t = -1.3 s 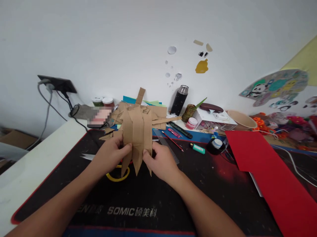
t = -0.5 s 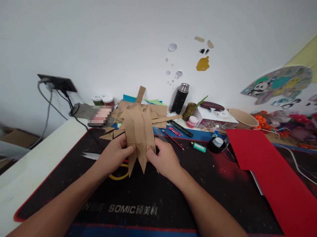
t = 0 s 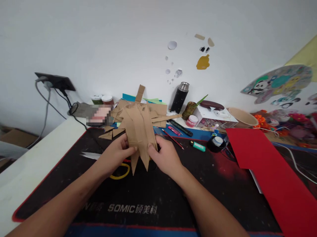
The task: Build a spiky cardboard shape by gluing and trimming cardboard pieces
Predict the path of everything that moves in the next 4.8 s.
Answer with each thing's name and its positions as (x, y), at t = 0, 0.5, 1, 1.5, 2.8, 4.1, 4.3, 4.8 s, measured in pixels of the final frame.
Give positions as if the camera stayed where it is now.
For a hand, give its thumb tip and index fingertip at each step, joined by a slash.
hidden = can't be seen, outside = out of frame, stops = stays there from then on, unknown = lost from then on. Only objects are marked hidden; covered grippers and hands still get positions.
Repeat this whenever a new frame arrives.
spiky brown cardboard shape: (140, 138) (140, 136) (139, 136) (135, 132) (126, 124) (144, 149) (143, 145) (142, 142)
left hand: (141, 150)/(141, 138) (141, 152)/(143, 138) (141, 148)/(139, 144) (137, 140)/(135, 136) (134, 134)/(131, 131) (141, 155)/(146, 143) (136, 150)/(142, 137) (131, 135)/(129, 119)
right hand: (149, 146)/(150, 149) (149, 145)/(150, 149) (148, 146)/(148, 149) (147, 144)/(147, 149) (140, 143)/(140, 149) unknown

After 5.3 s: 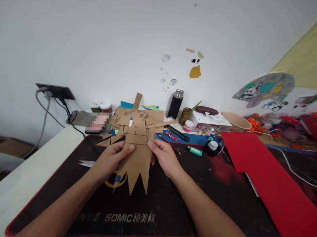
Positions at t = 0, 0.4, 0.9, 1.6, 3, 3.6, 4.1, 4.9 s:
left hand: (136, 146)/(138, 148) (131, 139)/(134, 141) (133, 141)/(135, 143) (131, 143)/(132, 144) (134, 145)/(142, 146) (137, 147)/(142, 146) (136, 145)/(143, 146) (131, 143)/(142, 144)

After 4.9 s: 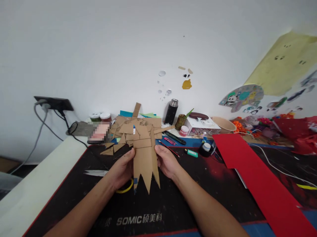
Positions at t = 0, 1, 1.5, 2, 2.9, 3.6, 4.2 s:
right hand: (155, 146)/(153, 152) (153, 146)/(152, 152) (158, 141)/(152, 149) (158, 142)/(150, 151) (146, 148)/(145, 152) (149, 149)/(146, 154) (152, 147)/(149, 154)

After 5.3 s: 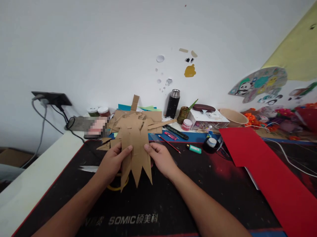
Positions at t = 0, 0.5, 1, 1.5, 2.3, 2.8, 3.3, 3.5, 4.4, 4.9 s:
left hand: (135, 146)/(135, 145) (135, 146)/(133, 146) (137, 149)/(137, 148) (137, 152)/(134, 146) (139, 159)/(136, 141) (137, 154)/(136, 145) (131, 143)/(131, 150) (129, 142)/(130, 142) (127, 145)/(126, 136) (139, 158)/(137, 140)
right hand: (143, 145)/(144, 154) (140, 148)/(143, 156) (144, 146)/(149, 154) (141, 148)/(145, 155) (142, 149)/(146, 155) (143, 150)/(146, 157) (141, 154)/(148, 161) (140, 155)/(147, 162) (140, 154)/(145, 160) (143, 147)/(147, 154)

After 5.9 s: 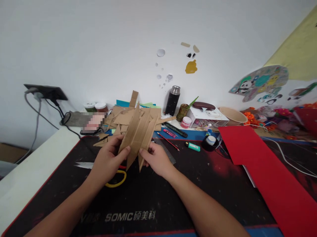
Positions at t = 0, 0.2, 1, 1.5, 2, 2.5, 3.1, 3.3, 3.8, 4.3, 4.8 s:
spiky brown cardboard shape: (138, 136) (140, 136) (145, 144) (128, 131) (133, 134) (133, 133) (140, 141) (136, 145) (135, 146) (130, 146) (132, 149)
left hand: (133, 146)/(130, 139) (135, 148)/(131, 142) (140, 156)/(136, 148) (125, 140)/(120, 135) (130, 143)/(127, 139) (130, 140)/(128, 143) (135, 146)/(137, 146) (135, 146)/(136, 144) (136, 149)/(136, 146) (136, 149)/(134, 145) (138, 151)/(137, 150)
right hand: (138, 150)/(137, 152) (140, 148)/(140, 151) (152, 136)/(151, 140) (142, 143)/(143, 146) (138, 145)/(140, 151) (144, 140)/(143, 154) (144, 140)/(141, 145) (141, 143)/(139, 148) (141, 143)/(139, 149) (140, 143)/(144, 153) (140, 148)/(147, 157)

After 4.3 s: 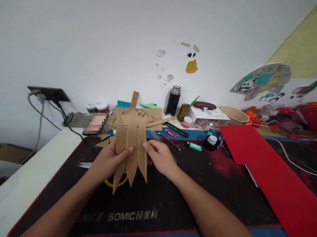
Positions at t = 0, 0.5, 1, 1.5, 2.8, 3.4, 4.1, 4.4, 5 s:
spiky brown cardboard shape: (131, 146) (134, 150) (137, 150) (138, 148) (138, 148) (136, 149) (141, 145) stops
left hand: (137, 149)/(135, 145) (140, 151)/(138, 150) (139, 157)/(139, 157) (139, 156)/(141, 156) (140, 156)/(141, 156) (138, 146)/(138, 145) (138, 146)/(138, 148) (138, 149)/(136, 151) (136, 153)/(136, 153)
right hand: (142, 143)/(145, 153) (142, 149)/(148, 157) (143, 149)/(149, 156) (143, 150)/(148, 156) (143, 150)/(146, 156) (139, 149)/(135, 148) (142, 148)/(139, 148) (142, 150)/(141, 150) (141, 152)/(140, 151)

